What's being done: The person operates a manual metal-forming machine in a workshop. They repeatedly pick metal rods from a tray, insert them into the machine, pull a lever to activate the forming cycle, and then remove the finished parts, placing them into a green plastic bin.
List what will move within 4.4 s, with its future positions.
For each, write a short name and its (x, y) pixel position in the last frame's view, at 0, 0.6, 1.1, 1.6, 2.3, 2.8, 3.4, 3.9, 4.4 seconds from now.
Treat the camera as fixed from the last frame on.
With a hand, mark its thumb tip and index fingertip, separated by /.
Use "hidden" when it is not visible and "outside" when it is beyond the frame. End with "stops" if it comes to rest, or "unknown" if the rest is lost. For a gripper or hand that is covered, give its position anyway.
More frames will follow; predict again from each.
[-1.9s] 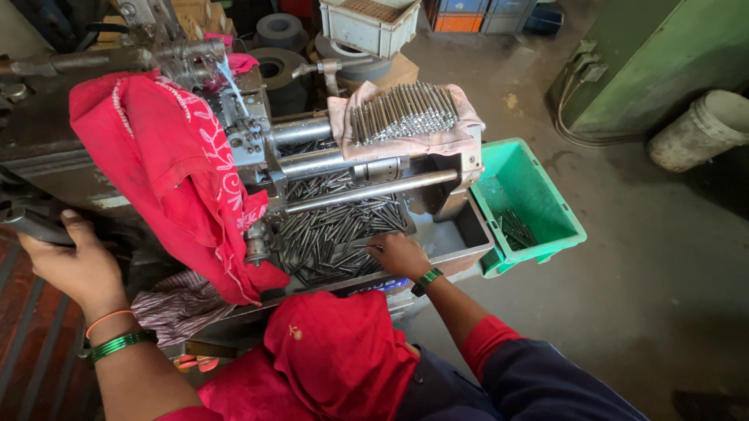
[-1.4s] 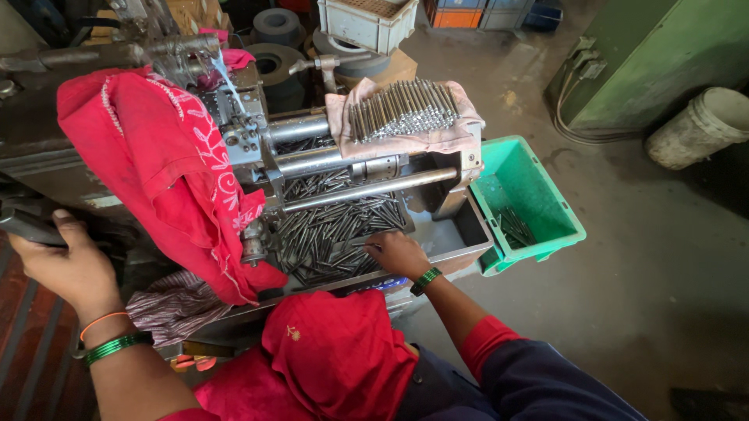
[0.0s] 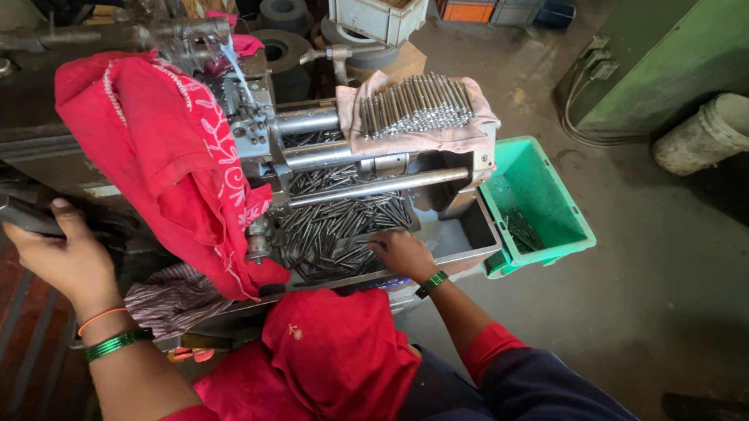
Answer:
dark metal lever handle: (29, 216) (34, 217) (36, 215) stops
thin steel rod: hidden (354, 211) (267, 106) (258, 105) (259, 107) (277, 100) (273, 97) (268, 100) (264, 101)
left hand: (61, 205)/(35, 198) (66, 207)/(43, 201) (66, 199)/(37, 193) (67, 199)/(44, 196) (69, 199)/(47, 197) (69, 198)/(51, 197) (69, 196)/(47, 194) (71, 197)/(52, 200) (68, 197)/(46, 197)
right hand: (370, 245)/(372, 242) (360, 218)/(352, 213) (268, 97)/(274, 110) (263, 105)/(261, 102) (270, 108)/(257, 105) (288, 95)/(302, 108) (296, 86)/(286, 89) (289, 92)/(267, 95) (302, 96)/(265, 97)

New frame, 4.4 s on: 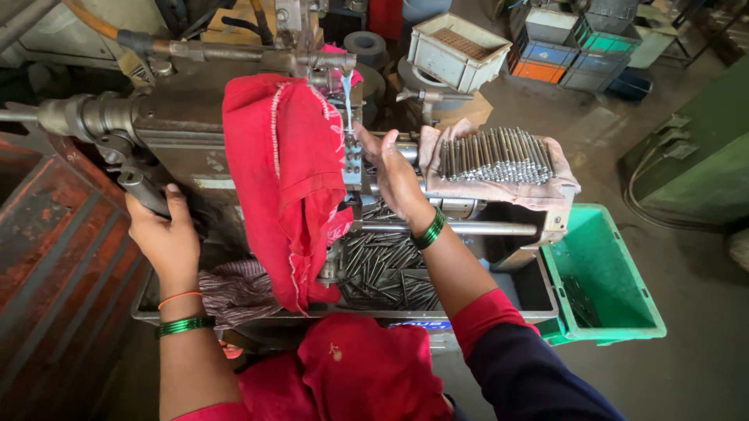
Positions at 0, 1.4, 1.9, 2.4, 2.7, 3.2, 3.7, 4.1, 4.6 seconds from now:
thin steel rod: (356, 131) (352, 130) (352, 131) (351, 134) (353, 132) (353, 133) (354, 134) (354, 136) (380, 139)
right hand: (394, 134)/(355, 127) (385, 137)/(351, 129) (385, 136)/(351, 128) (386, 138)/(351, 130) (387, 137)/(353, 129) (385, 139)/(351, 131) (383, 142)/(350, 132) (379, 142)/(352, 137) (390, 141)/(401, 141)

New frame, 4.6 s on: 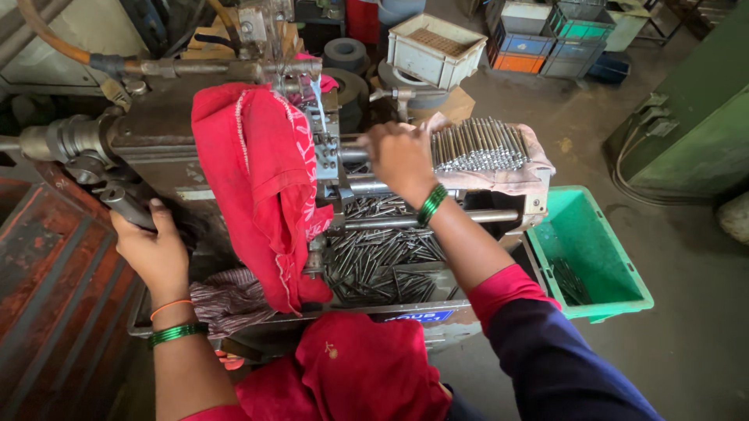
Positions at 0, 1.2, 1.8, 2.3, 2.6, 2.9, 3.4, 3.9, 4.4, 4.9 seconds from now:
thin steel rod: (358, 138) (401, 138) hidden hidden hidden hidden hidden hidden hidden hidden
right hand: (367, 140)/(379, 139) (395, 150)/(400, 142) (410, 268)/(408, 262) (407, 279)/(406, 275) stops

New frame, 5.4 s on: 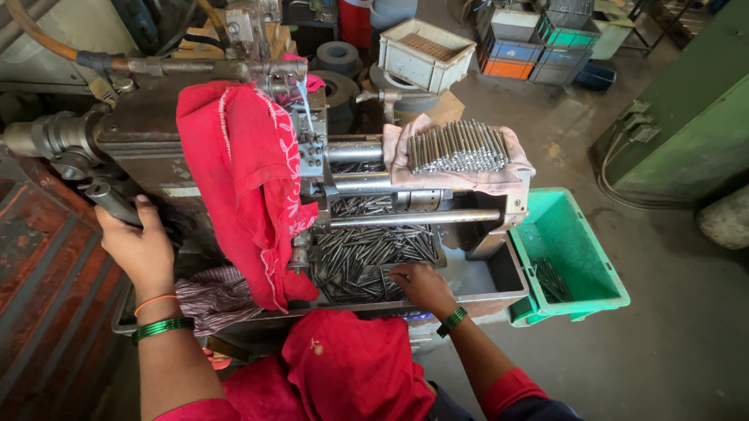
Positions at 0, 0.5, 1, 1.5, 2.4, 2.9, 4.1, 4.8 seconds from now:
thin steel rod: hidden hidden hidden hidden hidden hidden (393, 271) (325, 140)
right hand: (392, 278)/(392, 273) (392, 277)/(391, 274) (391, 277)/(391, 274) (391, 278)/(391, 273) (391, 278)/(390, 274) (390, 278)/(390, 273) (394, 274)/(398, 272) (324, 132)/(327, 136)

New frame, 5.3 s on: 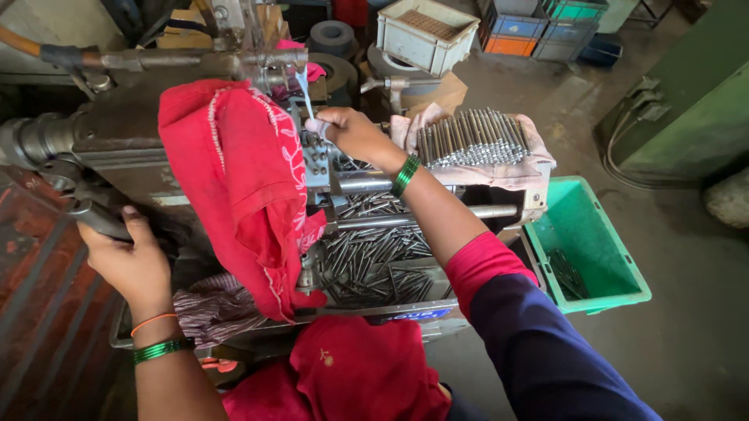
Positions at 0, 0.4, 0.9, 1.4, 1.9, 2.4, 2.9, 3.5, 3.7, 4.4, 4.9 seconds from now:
thin steel rod: (310, 127) (313, 130) (347, 121) (324, 126) (326, 129) (309, 132) (311, 129) (315, 128) (315, 127) (358, 133) (515, 128)
right hand: (313, 128)/(315, 134) (316, 127)/(320, 133) (370, 103)/(359, 106) (349, 115)/(337, 117) (347, 121)/(330, 117) (332, 131)/(311, 125) (340, 130)/(316, 128) (335, 135)/(318, 129) (336, 135)/(321, 130) (364, 155)/(360, 135) (518, 109)/(523, 113)

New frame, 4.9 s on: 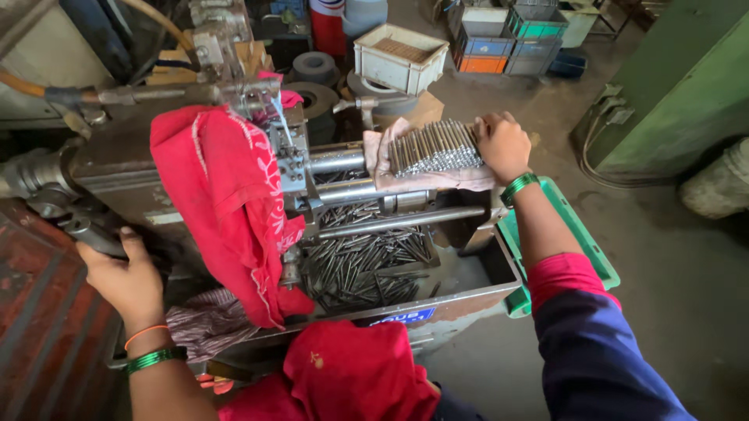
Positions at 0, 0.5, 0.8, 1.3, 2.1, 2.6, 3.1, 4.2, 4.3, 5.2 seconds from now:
right hand: (478, 119)/(483, 123) (481, 128)/(485, 124) (507, 137)/(502, 132) (391, 275)/(389, 271) (389, 277)/(388, 274) stops

